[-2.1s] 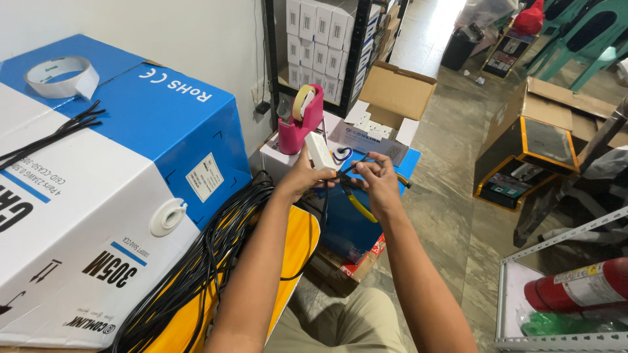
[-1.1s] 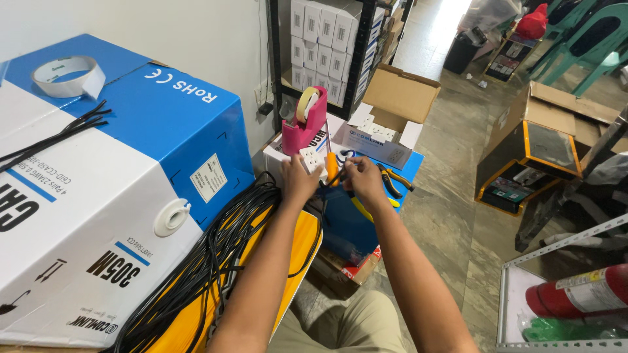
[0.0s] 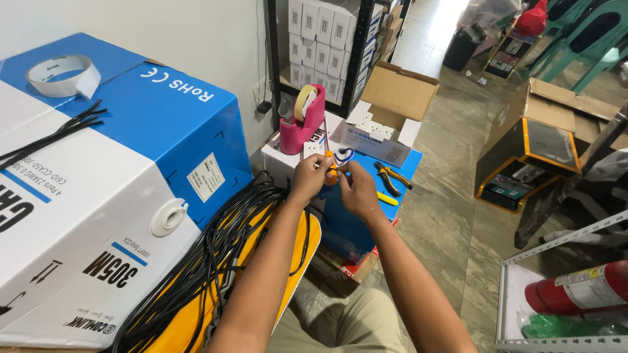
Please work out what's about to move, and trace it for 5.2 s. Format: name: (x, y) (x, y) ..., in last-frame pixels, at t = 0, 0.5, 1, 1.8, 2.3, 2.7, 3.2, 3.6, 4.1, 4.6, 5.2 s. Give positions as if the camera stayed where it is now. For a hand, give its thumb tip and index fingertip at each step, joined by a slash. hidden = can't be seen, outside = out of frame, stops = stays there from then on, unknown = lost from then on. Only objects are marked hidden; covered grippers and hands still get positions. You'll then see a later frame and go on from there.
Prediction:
yellow-handled wire stripper: (385, 198) (351, 187) (388, 174) (361, 173) (364, 187) (359, 190) (355, 188) (354, 189) stops
left hand: (330, 159)/(330, 164) (336, 166)/(339, 171) (334, 166)/(335, 166) (331, 166)/(333, 165) (338, 169)/(339, 167) stops
right hand: (339, 175)/(342, 171) (346, 197)/(365, 177) (366, 175)/(373, 168) (343, 179)/(353, 175) (355, 189)/(350, 179) (347, 197)/(341, 185) (345, 199)/(342, 186) (346, 200)/(343, 182) (346, 199)/(342, 183) (343, 190)/(341, 188) (342, 191)/(344, 188)

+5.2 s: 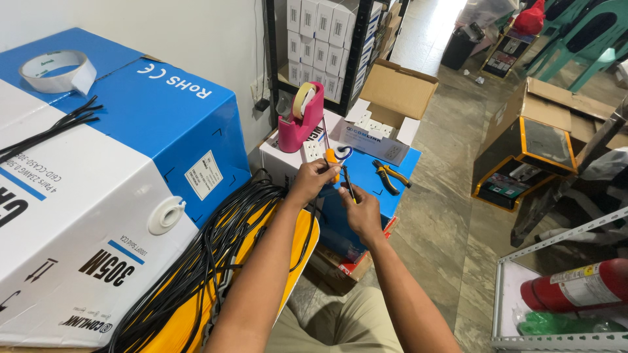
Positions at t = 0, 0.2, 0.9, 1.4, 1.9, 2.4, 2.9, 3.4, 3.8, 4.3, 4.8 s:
yellow-handled wire stripper: (350, 187) (348, 185) (349, 185) (349, 188) (360, 170) (364, 163) (365, 165) (365, 163) (367, 165) (367, 165) (367, 170)
left hand: (338, 169)/(341, 166) (337, 168)/(341, 165) (338, 170)/(340, 166) (330, 161)/(332, 153) (336, 166)/(340, 163) (341, 174)/(342, 169) stops
right hand: (340, 189)/(342, 186) (341, 189)/(337, 183) (341, 188)/(340, 188) (340, 194)/(339, 184) (344, 177)/(351, 161) (347, 170)/(356, 156) (351, 169)/(354, 156) (349, 168)/(352, 153) (348, 168)/(354, 156) (349, 170)/(354, 158) (350, 174)/(354, 165)

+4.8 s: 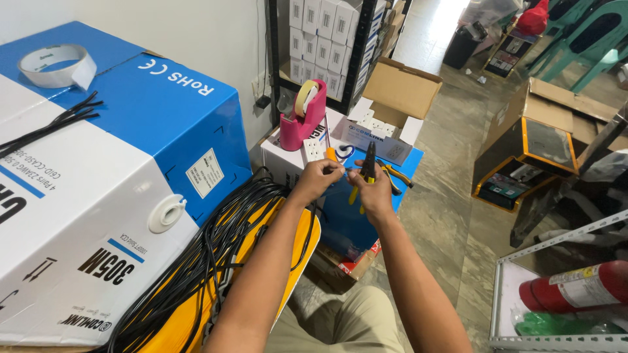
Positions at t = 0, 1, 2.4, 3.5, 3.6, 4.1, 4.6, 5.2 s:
yellow-handled wire stripper: (369, 170) (352, 184) (348, 184) (350, 186) (350, 186) (351, 186) (356, 176) (374, 200)
left hand: (343, 171)/(344, 169) (336, 162)/(337, 162) (339, 166)/(340, 165) (340, 166)/(341, 167) (340, 166)/(341, 167) (340, 167)/(342, 167) (331, 157)/(336, 161) (332, 158)/(337, 160)
right hand: (352, 173)/(356, 164) (343, 194)/(341, 185) (346, 197)/(342, 182) (345, 195)/(345, 181) (345, 195)/(345, 183) (343, 192)/(347, 189) (348, 184)/(362, 170) (348, 163)/(352, 156)

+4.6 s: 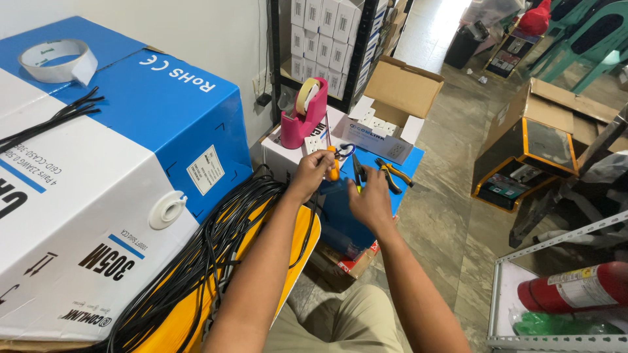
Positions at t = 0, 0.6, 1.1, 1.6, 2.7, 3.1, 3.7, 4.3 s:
white power socket: (314, 144) (314, 144) (314, 144) (314, 144) (312, 55) outside (282, 33) hidden
black cord attached to socket: (313, 221) (311, 219) (311, 219) (311, 217) (293, 192) (291, 81) (223, 176) (289, 199)
yellow-handled wire stripper: (357, 174) (372, 199) stops
left hand: (332, 155)/(336, 159) (333, 156)/(338, 159) (338, 160)/(339, 166) (338, 162)/(341, 167) (311, 126)/(307, 125) (279, 88)/(281, 114) (254, 106)/(256, 111) (277, 89)/(280, 108)
right hand: (349, 183)/(362, 169) (349, 161)/(352, 155) (347, 158)/(348, 170) (350, 156)/(347, 167) (314, 75)/(306, 95) outside/(324, 22) (274, 48)/(272, 62) (287, 77)/(253, 107)

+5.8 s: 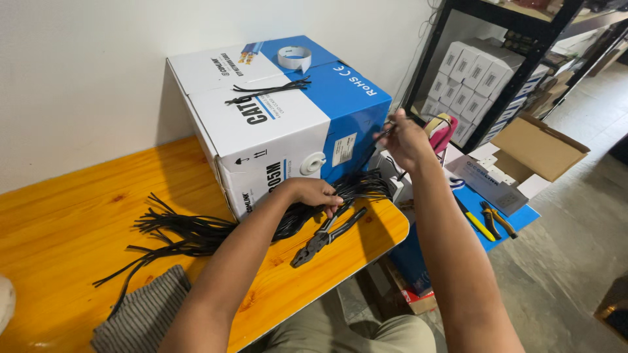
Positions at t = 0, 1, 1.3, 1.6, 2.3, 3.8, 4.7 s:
white power socket: (391, 169) (390, 170) (365, 167) (298, 96) hidden (184, 124) (168, 115)
black cord attached to socket: (365, 165) (466, 75) (451, 80) outside (272, 28) (265, 57) (256, 53)
left hand: (344, 202)/(333, 213) (424, 124)/(415, 94) (407, 65)/(410, 86) outside (201, 41)/(195, 54) (205, 67)/(201, 55) (360, 208)/(354, 180)
right hand: (400, 108)/(385, 117) outside outside outside (337, 9)/(338, 9) (338, 23)/(330, 14) (380, 203)/(393, 215)

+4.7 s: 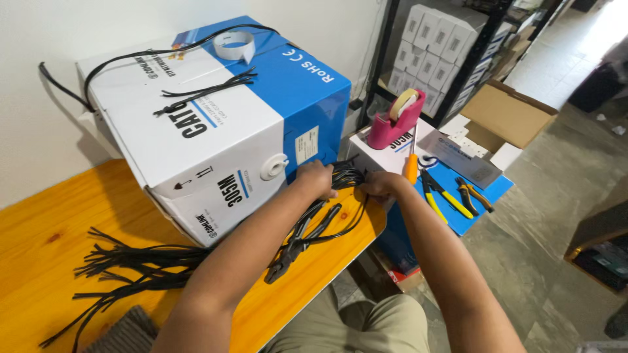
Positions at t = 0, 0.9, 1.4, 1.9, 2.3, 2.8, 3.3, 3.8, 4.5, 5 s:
loose black cord: (353, 221) (337, 200) (369, 216) (378, 213) (378, 227) (372, 231) (373, 239) (375, 244) (374, 243) (374, 236)
left hand: (337, 198)/(328, 169) (378, 153)/(381, 166) (350, 182)/(348, 162) (345, 179)/(348, 170) (396, 142)/(402, 142) (393, 161)/(405, 171) (409, 179)/(410, 189) (411, 184)/(410, 184) (397, 173)/(397, 175) (386, 163)/(386, 165)
right hand: (357, 190)/(372, 199) (398, 122)/(407, 106) (423, 142)/(426, 133) (395, 148)/(422, 131) (364, 186)/(366, 172) (409, 167)/(408, 167) (414, 175)/(410, 174) (415, 177)/(414, 172) (409, 174)/(409, 177) (388, 160)/(399, 154)

